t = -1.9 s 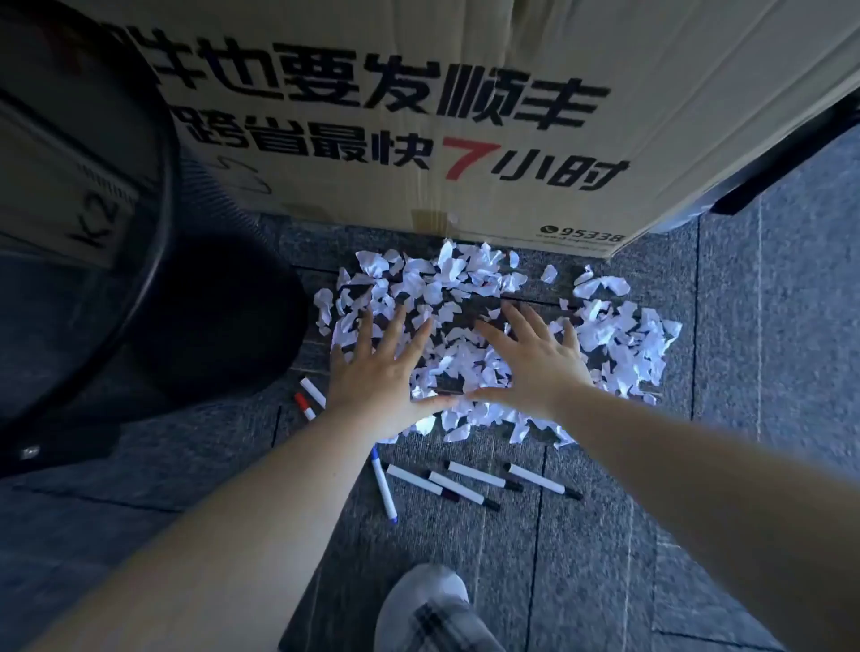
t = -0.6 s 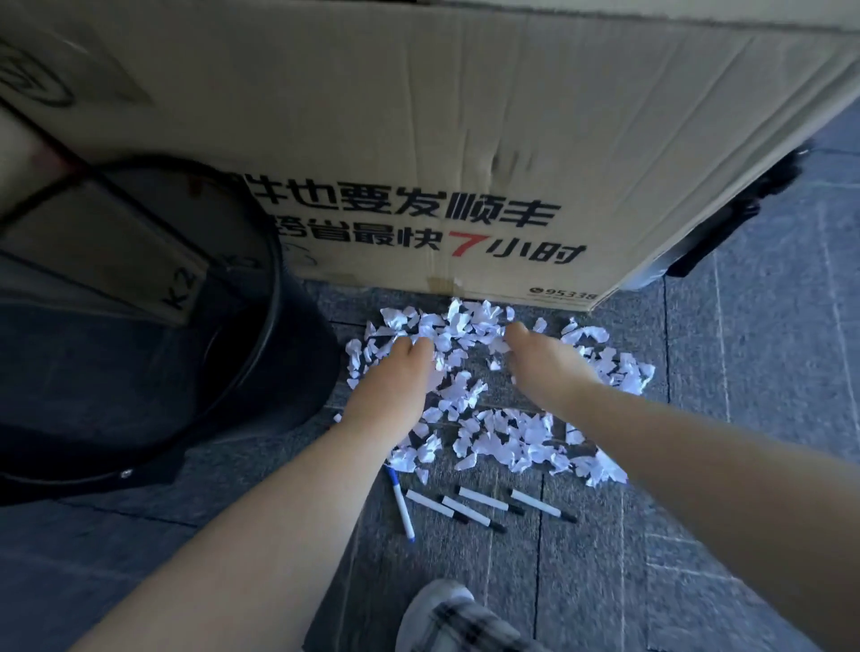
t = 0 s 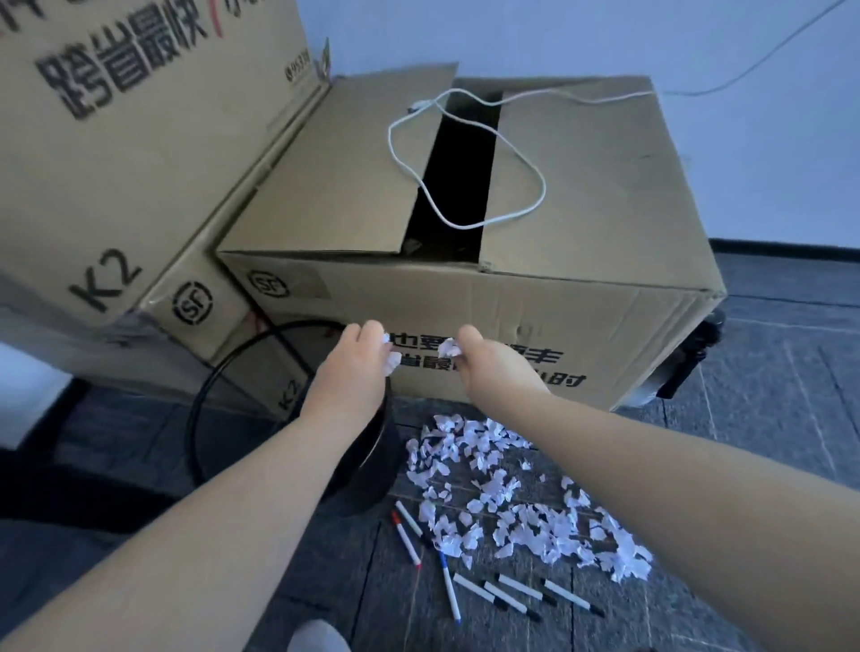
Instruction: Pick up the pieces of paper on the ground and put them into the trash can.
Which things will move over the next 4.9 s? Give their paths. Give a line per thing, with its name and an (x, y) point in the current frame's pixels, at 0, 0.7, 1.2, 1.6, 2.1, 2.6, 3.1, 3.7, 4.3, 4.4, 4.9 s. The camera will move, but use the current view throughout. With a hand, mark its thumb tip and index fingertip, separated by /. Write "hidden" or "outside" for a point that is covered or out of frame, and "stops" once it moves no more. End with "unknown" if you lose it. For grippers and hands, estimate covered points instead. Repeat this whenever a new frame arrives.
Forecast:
handful of white paper scraps: (390, 358) (281, 425) (300, 479) hidden hidden hidden hidden hidden hidden hidden hidden
handful of white paper scraps: (449, 350) (312, 400) (333, 445) hidden hidden hidden hidden hidden hidden hidden hidden
handful of white paper scraps: hidden hidden hidden hidden hidden (452, 428) (458, 457) (477, 475) (476, 475) (476, 475) (483, 429)
handful of white paper scraps: hidden hidden hidden hidden hidden (487, 455) (501, 493) (494, 480) (509, 472) (510, 468) (528, 429)
left hand: (390, 344)/(377, 350) (282, 410)/(271, 394) (316, 401)/(295, 355) (430, 387)/(420, 341) (472, 434)/(466, 402) (467, 447)/(459, 416) (480, 503)/(468, 464) (478, 490)/(469, 469) (460, 476)/(468, 472) (458, 476)/(468, 470) (465, 421)/(473, 421)
right hand: (466, 354)/(471, 357) (308, 392)/(314, 370) (334, 400)/(326, 351) (441, 411)/(429, 369) (492, 451)/(483, 415) (480, 464)/(477, 425) (498, 519)/(493, 470) (497, 487)/(500, 475) (512, 469)/(514, 461) (515, 466)/(516, 456) (535, 432)/(538, 424)

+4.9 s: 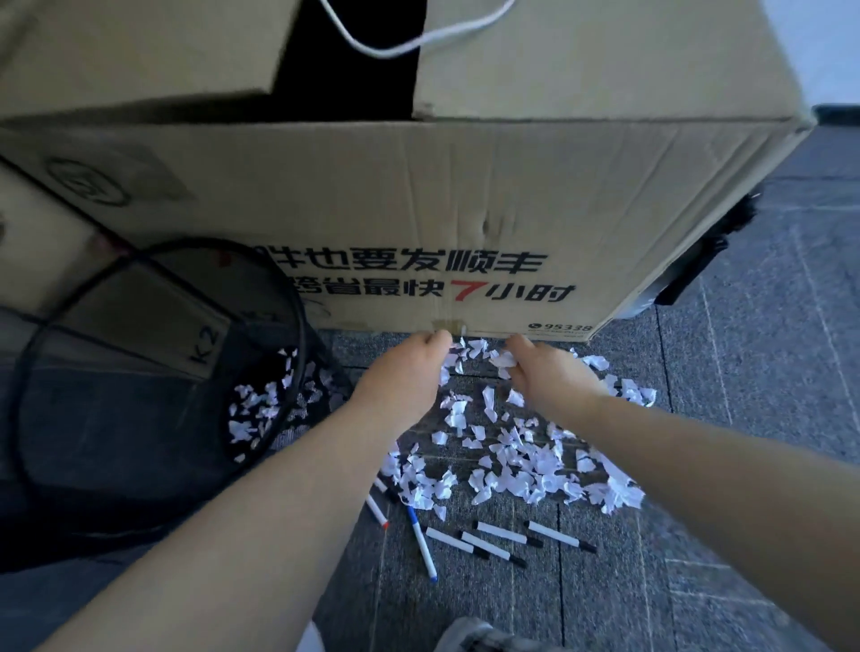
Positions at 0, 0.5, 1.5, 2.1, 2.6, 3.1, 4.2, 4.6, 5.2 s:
handful of white paper scraps: (446, 366) (294, 280) (204, 454) hidden hidden hidden hidden hidden hidden
handful of white paper scraps: (504, 359) (390, 280) (247, 414) hidden hidden hidden hidden hidden hidden
handful of white paper scraps: hidden hidden hidden hidden hidden hidden (500, 441) (498, 439) (474, 413)
handful of white paper scraps: hidden hidden hidden hidden hidden (530, 460) (534, 456) (521, 442) (523, 410)
left hand: (421, 357)/(432, 357) (284, 268)/(270, 297) (192, 383)/(158, 325) (282, 310)/(255, 237) (459, 351)/(452, 296) (476, 377)/(466, 343) (519, 478)/(508, 434) (486, 448)/(487, 434) (470, 418)/(463, 417)
right hand: (512, 362)/(516, 351) (385, 277)/(411, 280) (205, 360)/(181, 303) (318, 326)/(299, 262) (461, 366)/(446, 321) (490, 392)/(482, 355) (525, 475)/(526, 423) (514, 450)/(527, 437) (525, 413)/(540, 420)

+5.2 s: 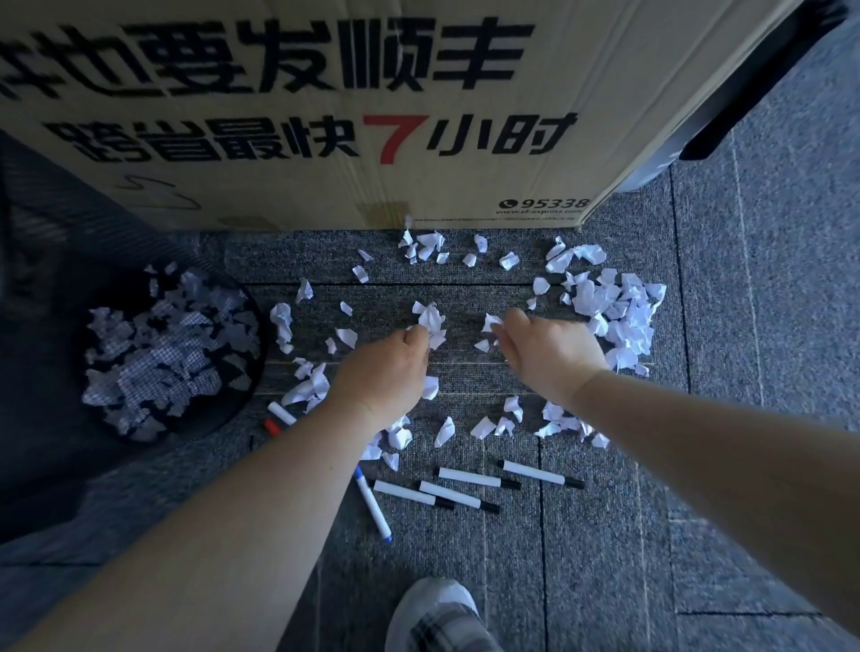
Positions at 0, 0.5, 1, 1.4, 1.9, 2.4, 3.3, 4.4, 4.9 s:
handful of white paper scraps: (427, 333) (403, 281) (244, 78) outside outside outside hidden hidden hidden
handful of white paper scraps: (493, 324) (502, 263) (400, 4) hidden outside outside hidden hidden hidden
handful of white paper scraps: hidden hidden hidden hidden hidden hidden hidden (433, 321) (434, 350)
handful of white paper scraps: hidden hidden hidden hidden hidden hidden (610, 326) (610, 326) (568, 349)
left hand: (422, 341)/(413, 339) (381, 289)/(372, 305) (207, 124)/(170, 154) outside outside outside outside (447, 321)/(431, 266) (456, 391)/(433, 335)
right hand: (497, 328)/(517, 335) (495, 261)/(518, 269) (396, 23)/(461, 53) outside outside outside (9, 148)/(28, 8) (521, 313)/(519, 265) (515, 383)/(524, 328)

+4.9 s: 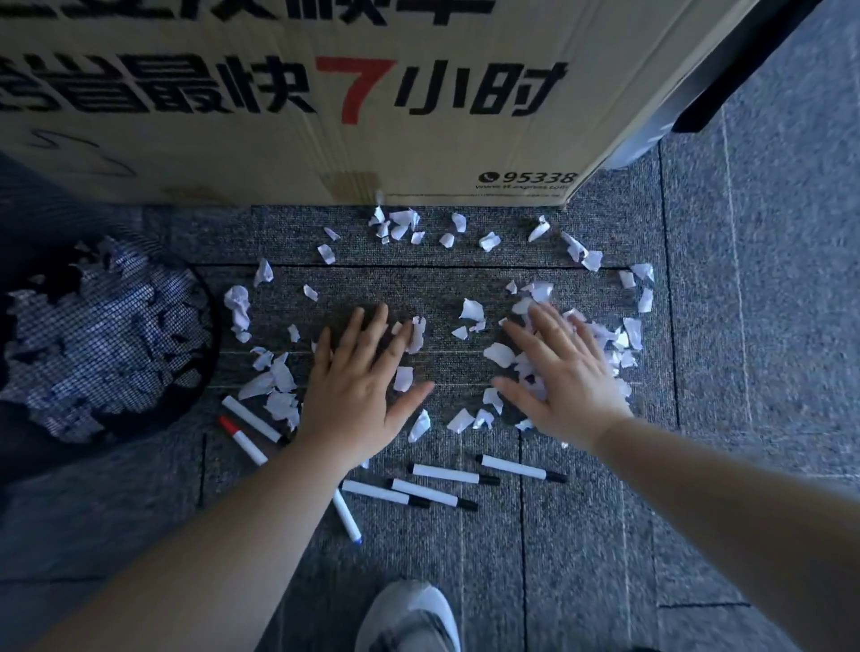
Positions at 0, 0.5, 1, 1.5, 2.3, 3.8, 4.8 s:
handful of white paper scraps: (406, 339) (397, 371) (375, 373) (376, 357) outside hidden hidden
handful of white paper scraps: (554, 336) (470, 353) (467, 351) (453, 337) hidden hidden hidden
left hand: (430, 383)/(406, 322) (450, 439)/(435, 349) (414, 370)/(385, 366) (403, 353)/(375, 364) outside unknown
right hand: (494, 374)/(505, 314) (434, 383)/(442, 329) (432, 357)/(455, 344) (442, 336)/(459, 339) outside unknown

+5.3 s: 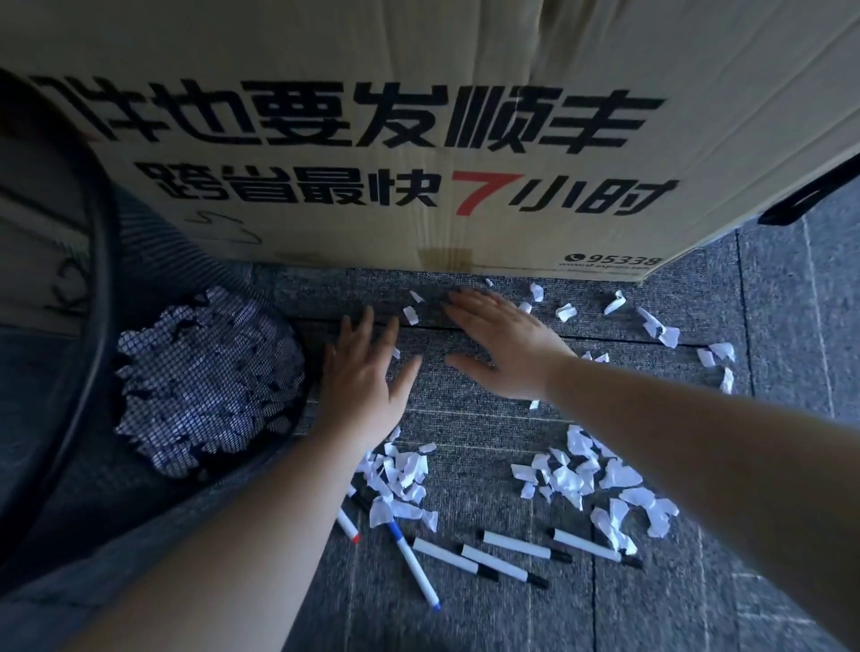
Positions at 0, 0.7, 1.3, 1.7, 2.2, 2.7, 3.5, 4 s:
handful of white paper scraps: hidden hidden hidden (541, 408) (575, 449) (564, 418) (495, 345) outside
handful of white paper scraps: (591, 477) (591, 477) (591, 477) (591, 477) (636, 468) (597, 433) (594, 354) (568, 109)
left hand: (423, 356)/(396, 314) (496, 362)/(479, 313) (536, 341)/(508, 288) (559, 429)/(555, 365) (606, 531)/(598, 413) (556, 433)/(564, 417) (479, 342)/(472, 343) outside/(323, 25)
right hand: (446, 356)/(442, 300) (496, 379)/(493, 332) (574, 352)/(584, 309) (637, 369)/(639, 326) (627, 526)/(626, 432) (581, 437)/(602, 408) (596, 359)/(605, 356) (561, 125)/(631, 144)

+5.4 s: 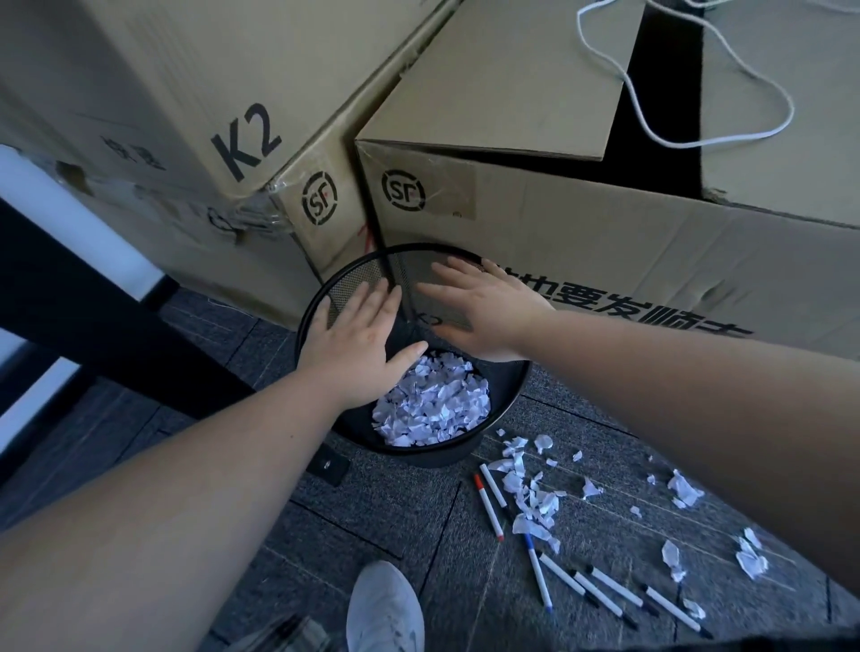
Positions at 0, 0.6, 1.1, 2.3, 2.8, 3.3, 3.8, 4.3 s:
handful of white paper scraps: (532, 497) (532, 497) (532, 497) (532, 497) (558, 480) (572, 470) (560, 493) (553, 458)
handful of white paper scraps: (684, 489) (684, 489) (684, 489) (684, 489) (668, 488) (618, 470) (597, 472) (612, 463)
left hand: (423, 339)/(396, 281) (610, 307)/(592, 233) (646, 432)/(638, 376) (595, 521)/(582, 453) (591, 530)/(586, 464) (601, 530)/(588, 464) (581, 504)/(560, 487) (566, 451)/(551, 451)
right hand: (434, 325)/(416, 276) (613, 342)/(592, 286) (665, 467)/(648, 421) (678, 555)/(682, 497) (637, 550)/(635, 490) (596, 521)/(590, 462) (580, 492)/(585, 483) (602, 467)/(602, 462)

